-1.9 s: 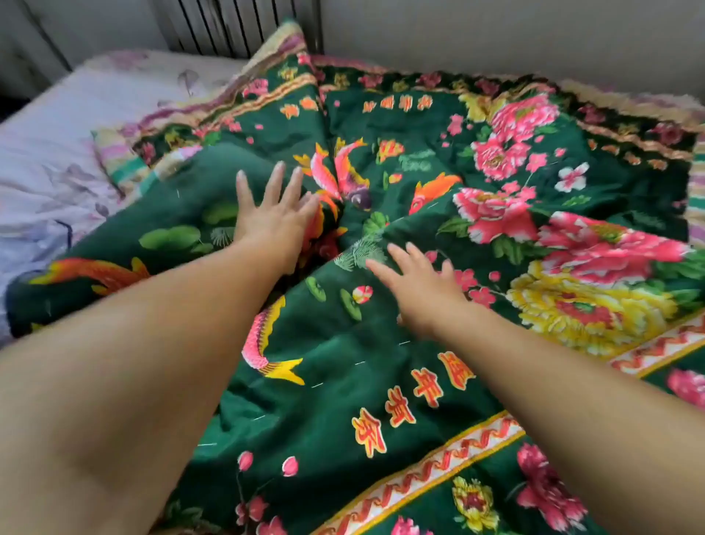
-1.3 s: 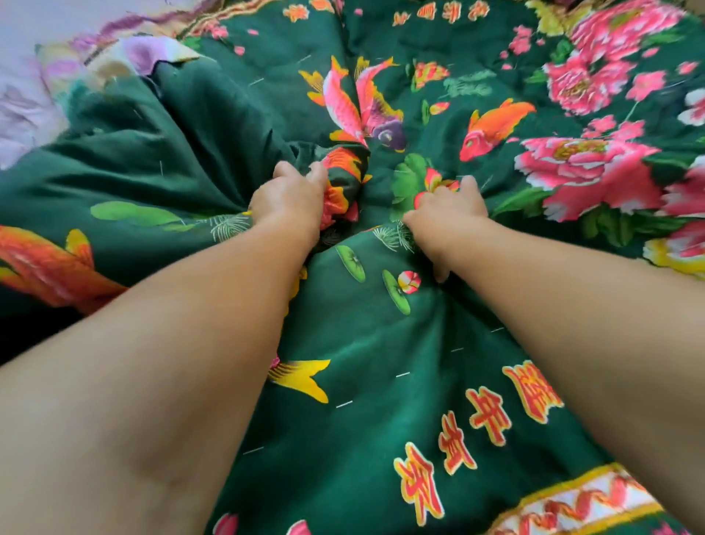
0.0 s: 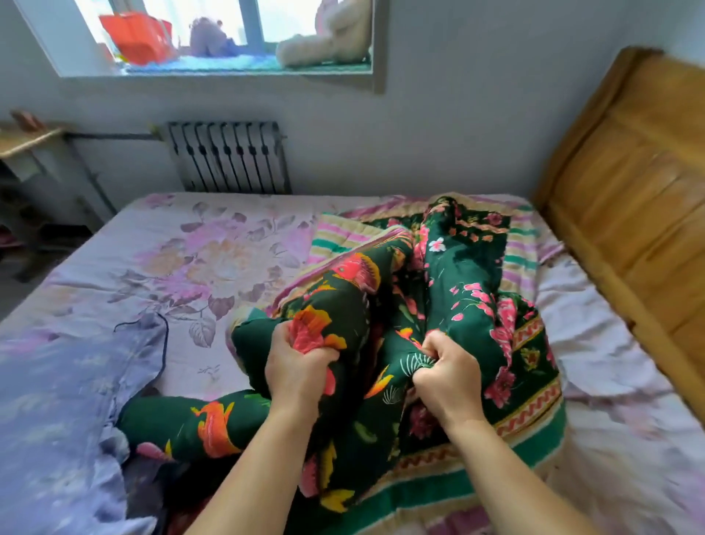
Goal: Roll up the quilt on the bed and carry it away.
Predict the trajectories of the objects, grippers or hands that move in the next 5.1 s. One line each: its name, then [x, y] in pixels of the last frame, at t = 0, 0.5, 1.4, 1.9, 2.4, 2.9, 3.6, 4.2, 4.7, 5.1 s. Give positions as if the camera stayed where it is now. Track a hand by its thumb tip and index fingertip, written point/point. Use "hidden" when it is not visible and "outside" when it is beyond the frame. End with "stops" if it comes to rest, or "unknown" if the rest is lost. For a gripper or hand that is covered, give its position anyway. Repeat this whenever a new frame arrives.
green floral quilt: [391, 353] [437, 457] [490, 367] [463, 342] [436, 353] [458, 368] [442, 520] outside outside outside
left hand: [342, 350]/[318, 320] [391, 341]/[352, 301] [469, 365]/[463, 335] [444, 351]/[433, 344] [426, 357]/[417, 356] [429, 392]/[414, 381] [383, 505]/[384, 490] outside outside outside
right hand: [428, 374]/[434, 366] [587, 512]/[595, 497] [494, 316]/[507, 318] [491, 308]/[506, 280] [485, 310]/[494, 300] [486, 336]/[487, 325] [504, 481]/[530, 457] outside/[509, 529] outside/[479, 507] outside

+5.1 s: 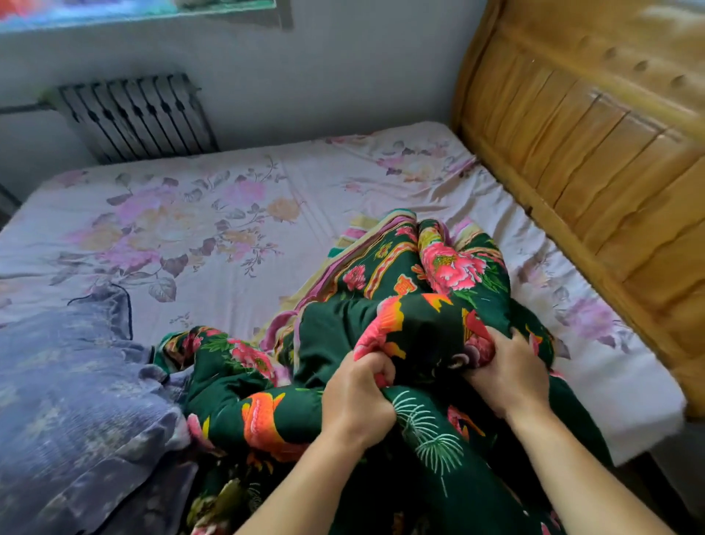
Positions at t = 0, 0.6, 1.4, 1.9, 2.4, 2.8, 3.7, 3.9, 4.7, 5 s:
green floral quilt: [413, 381] outside hidden hidden hidden hidden hidden hidden hidden hidden
left hand: [371, 401]/[388, 380] outside unknown
right hand: [456, 356]/[469, 333] outside unknown

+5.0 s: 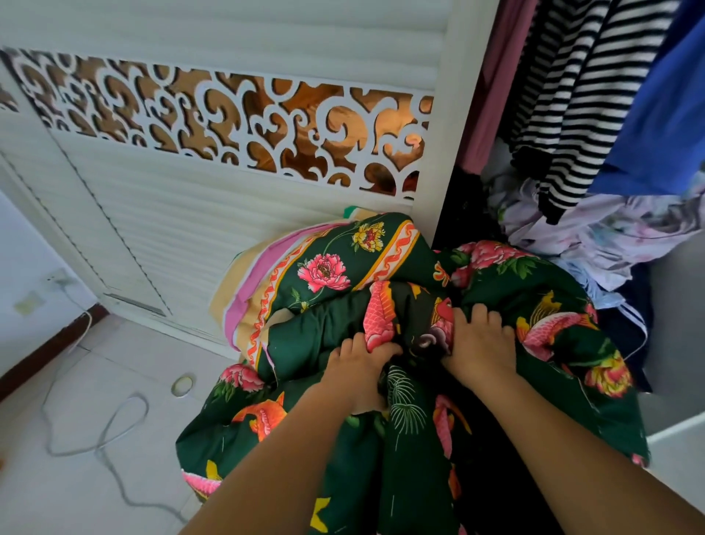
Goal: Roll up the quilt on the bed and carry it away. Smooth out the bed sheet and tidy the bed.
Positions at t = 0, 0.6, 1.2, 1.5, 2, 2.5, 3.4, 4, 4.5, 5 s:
green floral quilt: [413, 370] [404, 400] [205, 472] [205, 472] hidden hidden hidden hidden hidden hidden
left hand: [388, 402]/[398, 342] [374, 394]/[370, 319] outside outside unknown
right hand: [435, 348]/[455, 303] [392, 343]/[406, 279] outside outside unknown

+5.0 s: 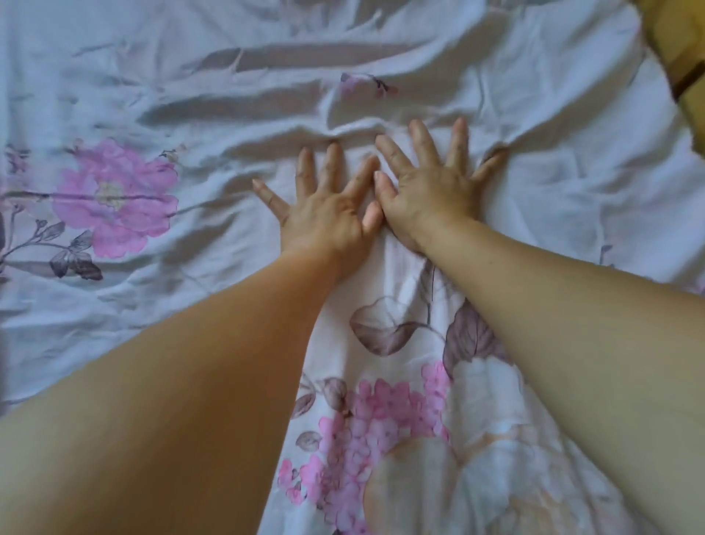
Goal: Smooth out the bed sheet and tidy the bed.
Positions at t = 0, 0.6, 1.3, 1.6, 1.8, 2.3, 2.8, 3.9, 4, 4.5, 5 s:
pale pink floral bed sheet: [331, 276] [339, 234] [354, 209] [362, 184] [355, 161] [347, 136] [343, 122] [314, 85] [312, 90] [313, 75] [318, 59]
left hand: [380, 195]/[371, 150] [380, 113]/[380, 73] [324, 24]/[320, 33] outside outside outside outside outside outside outside outside
right hand: [377, 169]/[379, 130] [388, 89]/[393, 56] [404, 30]/[412, 23] outside outside outside outside outside outside outside outside

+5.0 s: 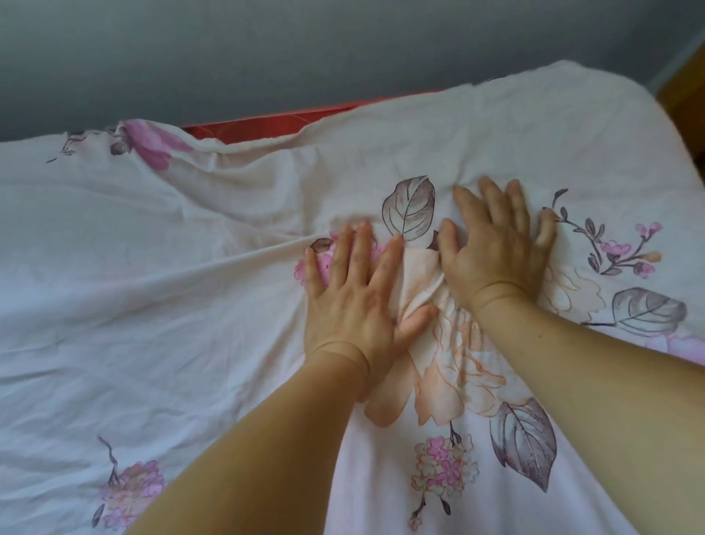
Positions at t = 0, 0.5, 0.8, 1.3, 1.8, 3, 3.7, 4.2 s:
pale pink floral bed sheet: [363, 353] [311, 313] [341, 286] [387, 257] [395, 251] [400, 251] [421, 249] [457, 270]
left hand: [432, 299]/[396, 225] [277, 156]/[295, 92] [281, 112]/[280, 106] [331, 79]/[327, 58] [356, 108]/[340, 97] [355, 117]/[333, 107] [425, 133]/[403, 115] [436, 142]/[427, 118]
right hand: [448, 221]/[457, 190] [449, 185]/[464, 158] [450, 183]/[462, 161] [455, 183]/[464, 160] [459, 129]/[492, 94] [493, 104]/[500, 94] [491, 109]/[493, 107] [576, 106]/[581, 74]

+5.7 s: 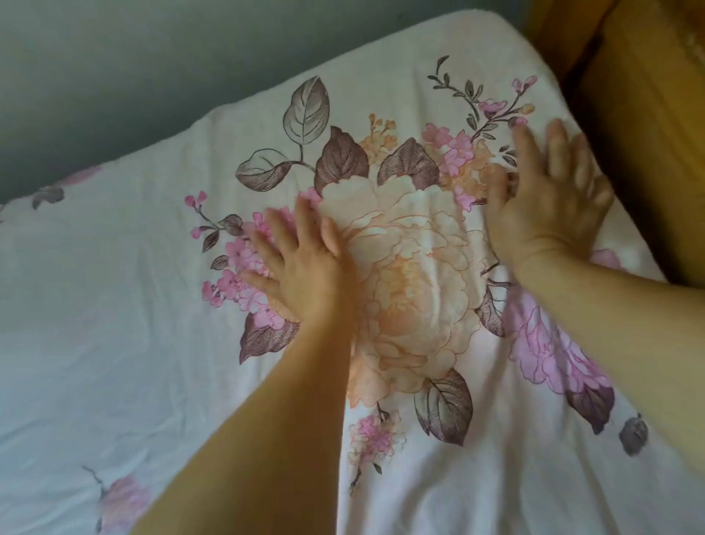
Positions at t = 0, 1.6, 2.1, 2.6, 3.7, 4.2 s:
pale pink floral bed sheet: [352, 331] [420, 435] [427, 483] [435, 532] hidden outside
right hand: [497, 169]/[524, 125] [523, 361]/[525, 304] unknown

